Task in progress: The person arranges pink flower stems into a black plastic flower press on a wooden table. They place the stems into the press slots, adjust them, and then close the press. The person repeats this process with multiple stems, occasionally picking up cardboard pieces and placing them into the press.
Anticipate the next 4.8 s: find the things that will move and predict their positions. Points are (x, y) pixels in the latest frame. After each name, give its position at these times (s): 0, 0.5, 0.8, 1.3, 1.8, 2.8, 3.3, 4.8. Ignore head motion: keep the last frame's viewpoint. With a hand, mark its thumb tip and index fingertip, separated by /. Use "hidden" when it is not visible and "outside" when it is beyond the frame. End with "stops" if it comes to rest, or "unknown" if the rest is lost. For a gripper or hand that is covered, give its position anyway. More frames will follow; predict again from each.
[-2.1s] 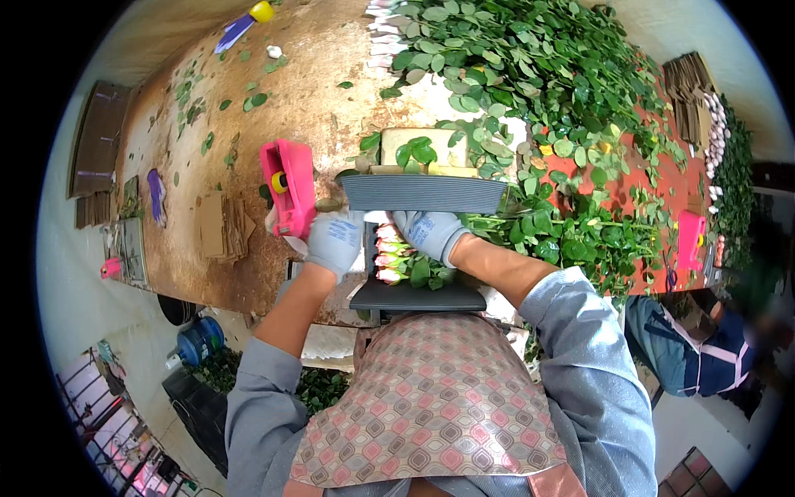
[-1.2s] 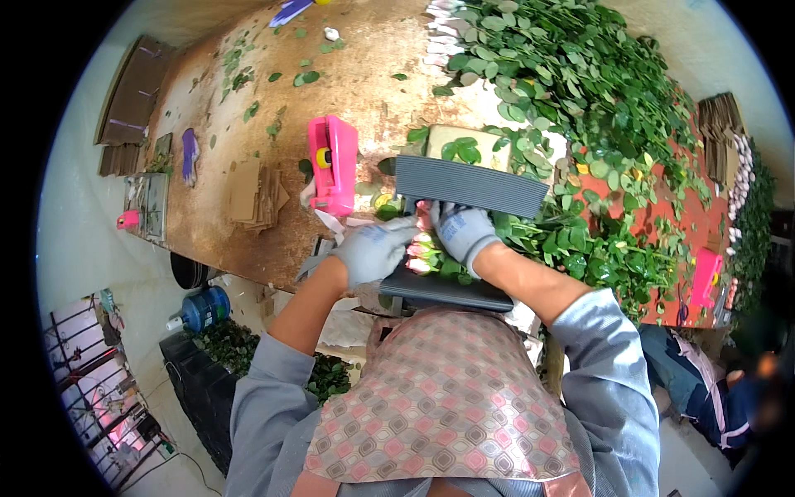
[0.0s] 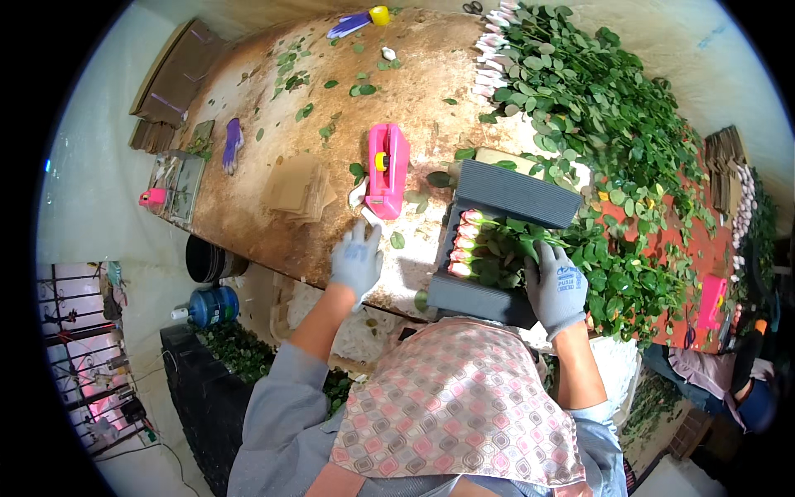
left hand: (379, 255)/(376, 232) (386, 307)/(384, 286) (345, 356)/(339, 342) (397, 323)/(392, 299) (417, 346)/(414, 321) (410, 367)/(414, 348) (391, 369)/(395, 356) (385, 439)/(384, 432)
right hand: (532, 262)/(540, 246) (537, 278)/(547, 261) (523, 358)/(535, 330) (490, 464)/(481, 460) (570, 474)/(570, 473) (619, 464)/(625, 465) (508, 380)/(503, 369) (492, 392)/(499, 386)

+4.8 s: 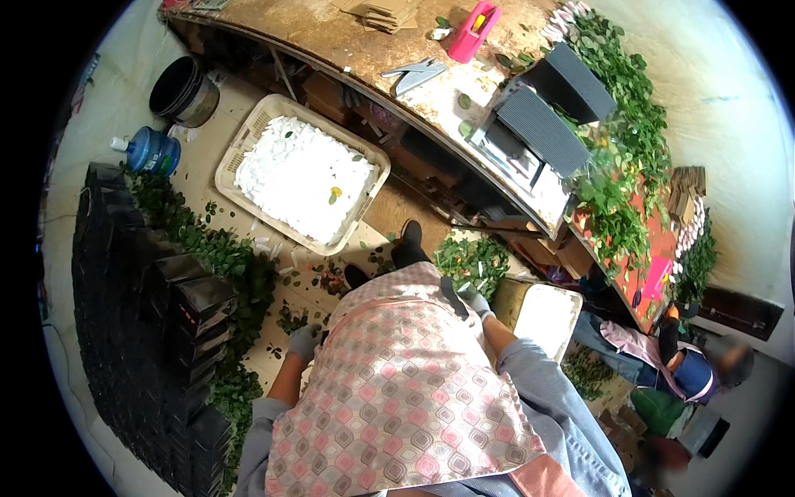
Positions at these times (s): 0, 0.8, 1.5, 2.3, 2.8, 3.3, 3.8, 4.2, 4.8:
black corrugated sheet: hidden hidden hidden (400, 180) (689, 82) (650, 77) (630, 58) (592, 64) (576, 81)
left hand: (319, 332)/(318, 324) (345, 352)/(342, 348) (355, 334)/(350, 329) (382, 222)/(376, 177) (417, 107)/(419, 69) (342, 267)/(333, 264) (439, 110)/(428, 93) (516, 86)/(510, 82) (505, 112)/(490, 110)
right hand: (453, 298)/(457, 295) (477, 213)/(493, 202) (483, 205)/(485, 202) (521, 217)/(524, 158) (691, 143)/(688, 132) (674, 122)/(675, 119) (642, 103)/(640, 100) (623, 104)/(620, 100) (603, 113)/(599, 111)

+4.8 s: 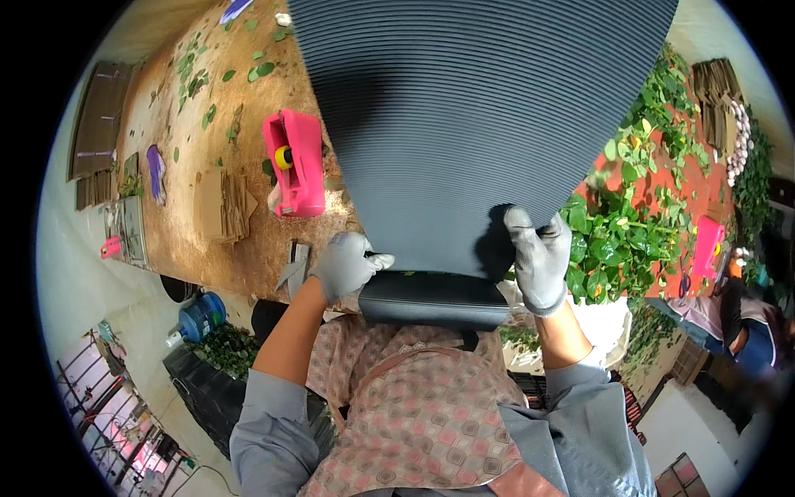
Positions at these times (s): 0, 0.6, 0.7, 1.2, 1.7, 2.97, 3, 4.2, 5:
black corrugated sheet: (460, 130) (516, 167) (502, 165) (433, 169) (390, 178) (449, 202) (451, 200) (446, 208) (452, 200)
left hand: (391, 261)/(379, 261) (408, 255)/(392, 253) (408, 254)/(392, 254) (397, 253)/(381, 251) (354, 225)/(352, 213) (439, 203)/(427, 188) (437, 205)/(426, 191) (373, 209)/(374, 184) (241, 213)/(204, 204)
right hand: (510, 217)/(505, 210) (514, 208)/(521, 197) (507, 202)/(517, 200) (418, 228)/(420, 220) (397, 214)/(402, 200) (407, 223)/(408, 215) (410, 225)/(410, 217) (419, 236)/(418, 222) (436, 234)/(428, 214)

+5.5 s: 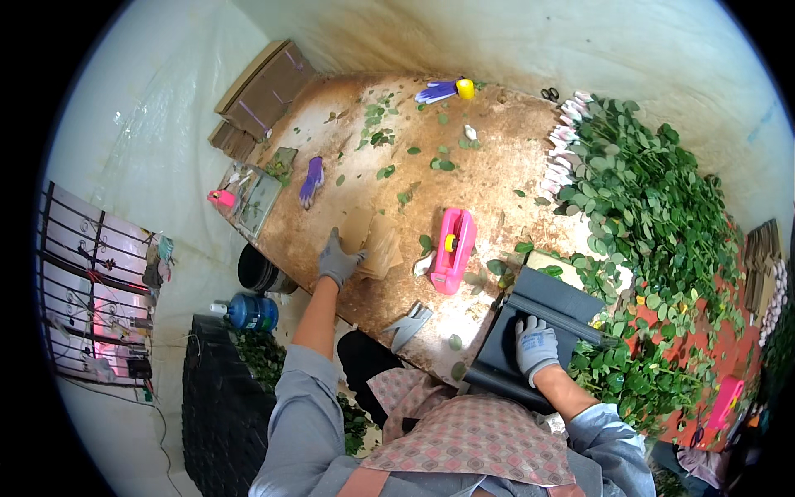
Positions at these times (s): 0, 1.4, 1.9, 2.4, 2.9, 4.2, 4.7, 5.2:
small brown cardboard piece: (354, 235) (365, 235) (372, 233) (364, 224) (516, 341) (523, 335) (518, 346) (517, 347)
left hand: (365, 253)/(333, 228) (369, 258)/(342, 231) (385, 249)/(357, 226) (390, 241)/(370, 214) (502, 342)/(507, 338) (494, 392)/(503, 363) (483, 395)/(498, 365) (481, 397)/(497, 365)
right hand: (525, 340)/(523, 324) (519, 336)/(522, 327) (520, 339)/(519, 326) (520, 337)/(521, 330) (523, 357)/(520, 332) (523, 359)/(520, 345) (636, 188)/(634, 184) (621, 208)/(621, 203)

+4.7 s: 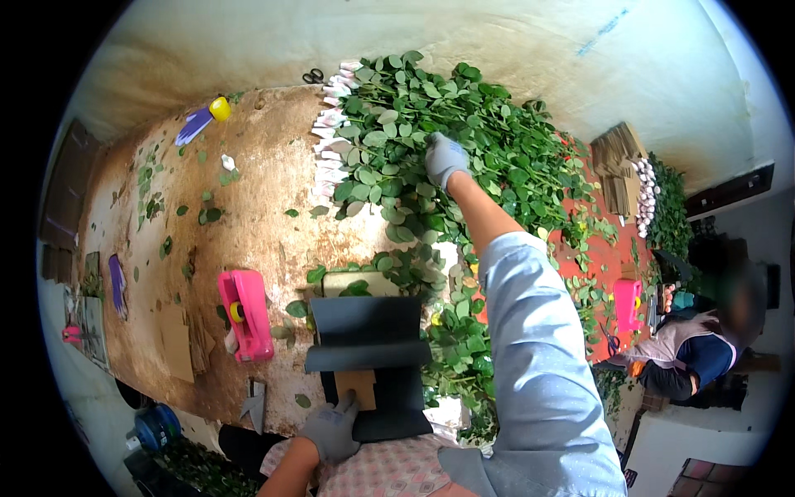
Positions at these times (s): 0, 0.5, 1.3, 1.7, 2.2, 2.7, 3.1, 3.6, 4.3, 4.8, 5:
pink rose stem: hidden (423, 183) (518, 239) (444, 369) (431, 377) (437, 394) (438, 393) (439, 394) (450, 395) stops
pink rose stem: hidden hidden hidden hidden hidden hidden hidden hidden (454, 209) (495, 169) (446, 316)
white paper bud sleeve: hidden (322, 187) (253, 301) (333, 383) (331, 386) (340, 411) (254, 391) (270, 377) stops
white paper bud sleeve: hidden hidden hidden hidden hidden hidden hidden hidden hidden (276, 192) (234, 348)
left hand: (357, 441)/(354, 403) (357, 442)/(353, 403) (352, 429)/(352, 402) (357, 430)/(355, 404) (361, 441)/(360, 402) (336, 415)/(329, 405) (297, 411)/(294, 403) (359, 445)/(360, 421) (347, 442)/(360, 419) (346, 437)/(359, 415) (349, 434)/(360, 415)
right hand: (430, 149)/(428, 144) (416, 179)/(415, 173) (510, 239)/(510, 220) (444, 382)/(443, 372) (362, 389)/(354, 377) (368, 407)/(361, 402) (366, 405)/(361, 401) (362, 409)/(360, 405) (442, 207)/(447, 199) (496, 191)/(494, 176) (496, 331)/(488, 318)

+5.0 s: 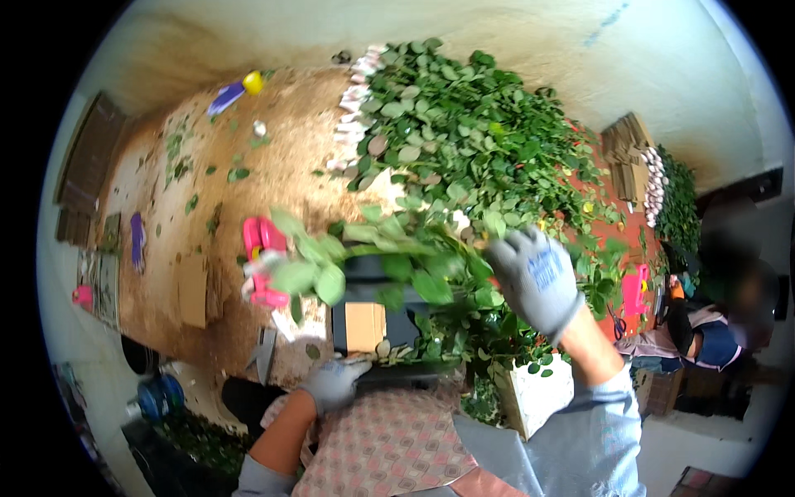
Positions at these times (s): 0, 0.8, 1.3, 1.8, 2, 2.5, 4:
pink rose stem: (460, 248) (447, 329) (443, 344) (442, 343) (445, 341) (449, 343) hidden
pink rose stem: hidden hidden hidden hidden hidden (427, 168) (460, 322)
white paper bud sleeve: (258, 263) (353, 332) (353, 351) (307, 349) (315, 338) stops
white paper bud sleeve: hidden hidden hidden hidden hidden (346, 162) (341, 339)
left hand: (354, 384)/(368, 366) (359, 387)/(364, 370) (339, 353)/(340, 343) (318, 363)/(315, 338) (357, 394)/(366, 360) (348, 390)/(363, 359) (358, 382)/(364, 362)
right hand: (505, 266)/(498, 252) (379, 337)/(371, 326) (376, 347)/(368, 337) (373, 351)/(369, 345) (375, 349)/(366, 343) (417, 173)/(413, 160) (473, 328)/(469, 317)

